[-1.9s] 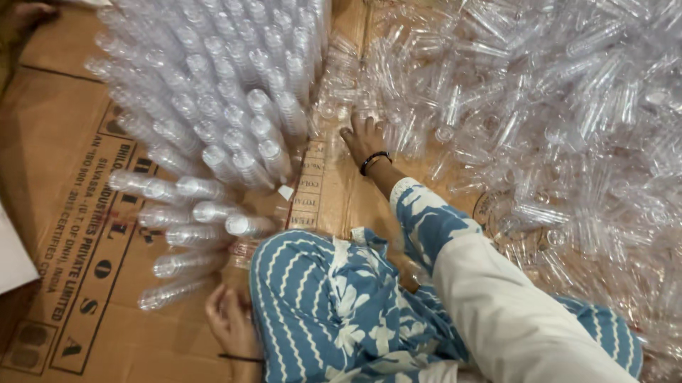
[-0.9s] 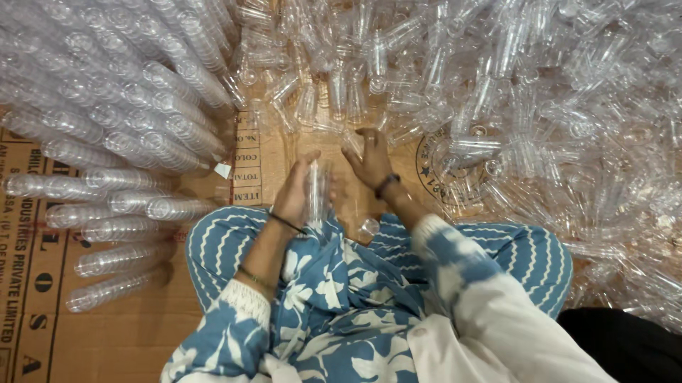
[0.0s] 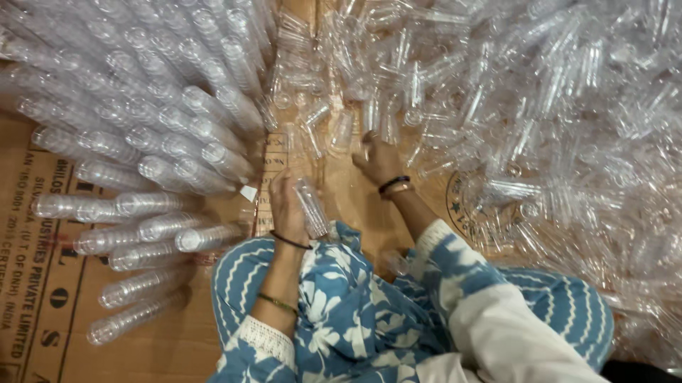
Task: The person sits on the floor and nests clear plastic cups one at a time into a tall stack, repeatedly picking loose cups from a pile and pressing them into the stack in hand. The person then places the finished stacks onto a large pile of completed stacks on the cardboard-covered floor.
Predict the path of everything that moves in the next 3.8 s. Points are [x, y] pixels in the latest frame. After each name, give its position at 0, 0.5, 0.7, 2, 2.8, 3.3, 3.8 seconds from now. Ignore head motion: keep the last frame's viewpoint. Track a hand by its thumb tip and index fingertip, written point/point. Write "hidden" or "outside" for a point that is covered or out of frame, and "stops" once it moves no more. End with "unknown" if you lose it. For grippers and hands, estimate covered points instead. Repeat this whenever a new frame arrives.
stack of clear plastic cups: [310, 207] [319, 212] [360, 223] [397, 247] [362, 250] [338, 269] [371, 284]
left hand: [288, 177]/[290, 171] [299, 178]/[321, 174] [359, 208]/[347, 174] [404, 270]/[396, 223] [378, 255]/[357, 213] [322, 230]/[360, 234] [366, 245]/[386, 251]
right hand: [352, 154]/[362, 135] [329, 146]/[339, 129] [378, 180]/[382, 171] [429, 229]/[418, 212] [427, 253]/[439, 230] [367, 233]/[367, 214] [415, 228]/[411, 235]

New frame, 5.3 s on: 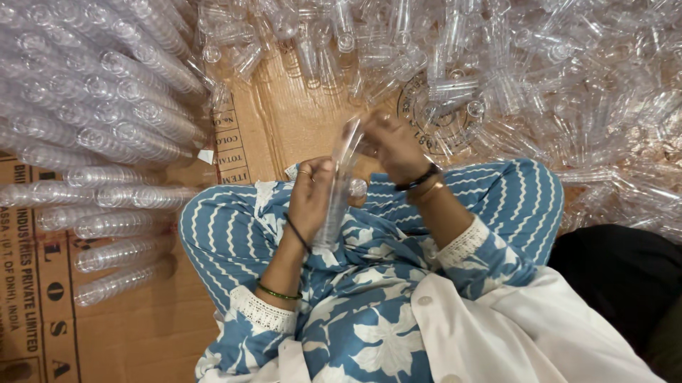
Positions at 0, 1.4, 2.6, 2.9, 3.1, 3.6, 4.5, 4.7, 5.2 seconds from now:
stack of clear plastic cups: [337, 197] [291, 186] [337, 194] [304, 191] [304, 191] [344, 211] [340, 229] [349, 236] [281, 218]
left hand: [326, 163]/[332, 162] [256, 147]/[282, 145] [338, 161]/[338, 131] [277, 150]/[308, 145] [276, 155]/[309, 147] [324, 171]/[362, 179] [325, 184]/[368, 191] [334, 189]/[374, 192] [253, 179]/[286, 166]
right hand: [369, 123]/[363, 126] [354, 206]/[352, 201] [366, 151]/[356, 150] [396, 176]/[397, 165] [404, 170]/[407, 168] [386, 139]/[371, 146] [375, 171]/[352, 165] [383, 172]/[355, 157] [374, 190]/[383, 165]

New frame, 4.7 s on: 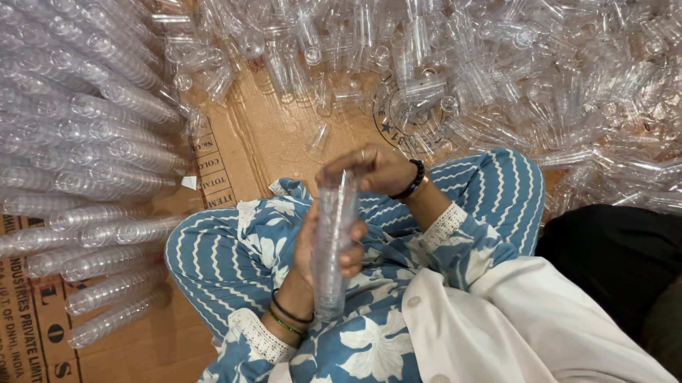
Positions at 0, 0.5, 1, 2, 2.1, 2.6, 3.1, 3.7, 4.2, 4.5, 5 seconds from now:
stack of clear plastic cups: [334, 247] [267, 236] [293, 235] [312, 240] [316, 245] [288, 194] [316, 226] [328, 238] [319, 261] [309, 260] [294, 233]
left hand: [315, 202]/[354, 200] [235, 201]/[266, 184] [264, 196]/[300, 181] [296, 200]/[331, 196] [298, 201]/[330, 192] [240, 182]/[250, 154] [272, 187]/[316, 190] [326, 208]/[331, 199] [285, 230]/[304, 210] [275, 230]/[291, 207] [265, 199]/[294, 184]
right hand: [359, 180]/[331, 168] [357, 197]/[364, 171] [343, 198]/[337, 185] [326, 171]/[312, 174] [343, 139]/[331, 137] [309, 243]/[307, 198] [334, 180]/[329, 155] [344, 166]/[344, 176] [364, 182]/[366, 155] [344, 206]/[337, 194] [320, 135]/[324, 129]

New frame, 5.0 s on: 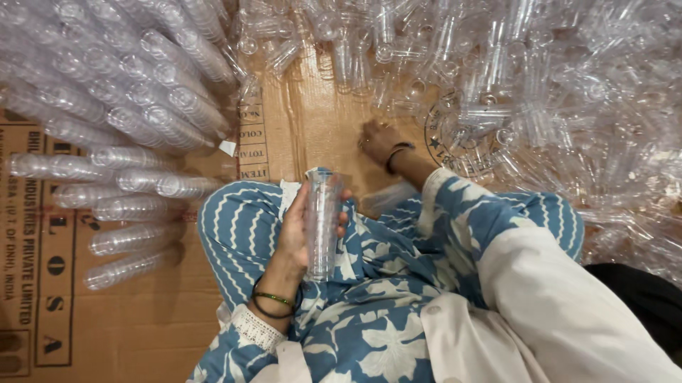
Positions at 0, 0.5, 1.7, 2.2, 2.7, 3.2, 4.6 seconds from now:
stack of clear plastic cups: [323, 226] [366, 248] [385, 239] [383, 234] [373, 261] [334, 203] [288, 242]
clear plastic cup: [369, 135] [400, 171] [404, 189] [406, 185] [409, 176] hidden hidden
left hand: [303, 184]/[335, 177] [343, 205]/[365, 208] [340, 196]/[376, 204] [337, 187]/[376, 202] [363, 227]/[367, 192] [342, 184]/[329, 155] [296, 205]/[292, 174]
right hand: [363, 133]/[367, 128] [388, 211]/[374, 203] [407, 214]/[418, 172] [398, 218]/[417, 173] [378, 261]/[385, 190] [362, 97]/[379, 87] [344, 142]/[336, 163]

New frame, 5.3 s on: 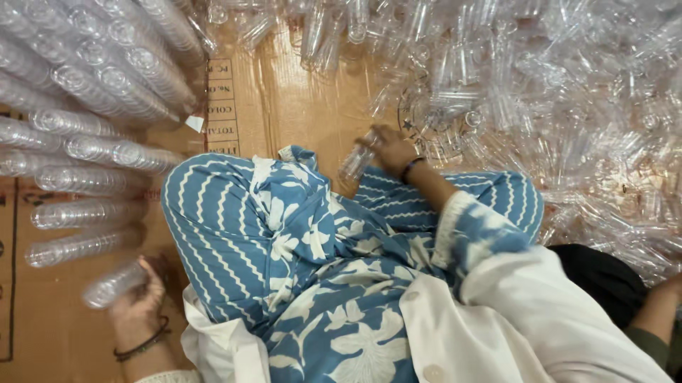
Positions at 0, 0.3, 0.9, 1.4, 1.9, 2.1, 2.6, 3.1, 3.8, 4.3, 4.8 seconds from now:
stack of clear plastic cups: [115, 285] [117, 262] stops
stack of clear plastic cups: hidden hidden [343, 179] [329, 180] [366, 154] [360, 155] [331, 180] [351, 181] [331, 138] [310, 133] [319, 143]
short stack of clear cups: [359, 157] [357, 164] [360, 172] [363, 180] stops
left hand: [112, 260]/[136, 246] [137, 277]/[154, 266] [344, 192]/[344, 178] [335, 189]/[332, 180] [365, 157]/[367, 149] [372, 165]/[358, 149] [343, 195]/[330, 154] [346, 193]/[349, 173] [351, 139]/[334, 111] [325, 119]/[310, 117] [323, 119]/[317, 120]
right hand: [377, 150]/[357, 137] [375, 160]/[361, 148] [339, 186]/[340, 161] [368, 110]/[366, 90] [394, 135]/[382, 125] [408, 155]/[380, 138] [391, 182]/[401, 156] [362, 167]/[362, 156] [392, 93]/[392, 87] [347, 82]/[353, 70] [383, 50]/[365, 24]

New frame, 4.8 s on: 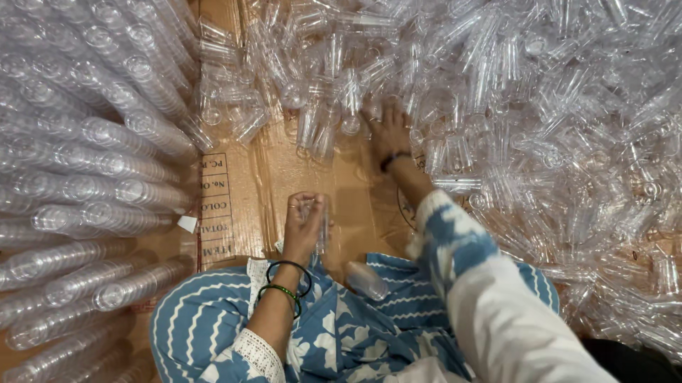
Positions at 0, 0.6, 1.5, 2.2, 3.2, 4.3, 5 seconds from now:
stack of clear plastic cups: [317, 223] [345, 218] [327, 226] [331, 218] [295, 213] [337, 254] [321, 220]
left hand: [320, 200]/[314, 199] [355, 229]/[337, 188] [343, 210]/[331, 185] [343, 215]/[327, 187] [280, 184]/[273, 171] [326, 214]/[358, 209] [283, 205]/[321, 194]
right hand: [378, 126]/[359, 104] [370, 194]/[373, 179] [368, 224]/[367, 207] [368, 201]/[364, 190] [330, 236]/[313, 212] [392, 179]/[387, 184] [335, 290]/[347, 233]

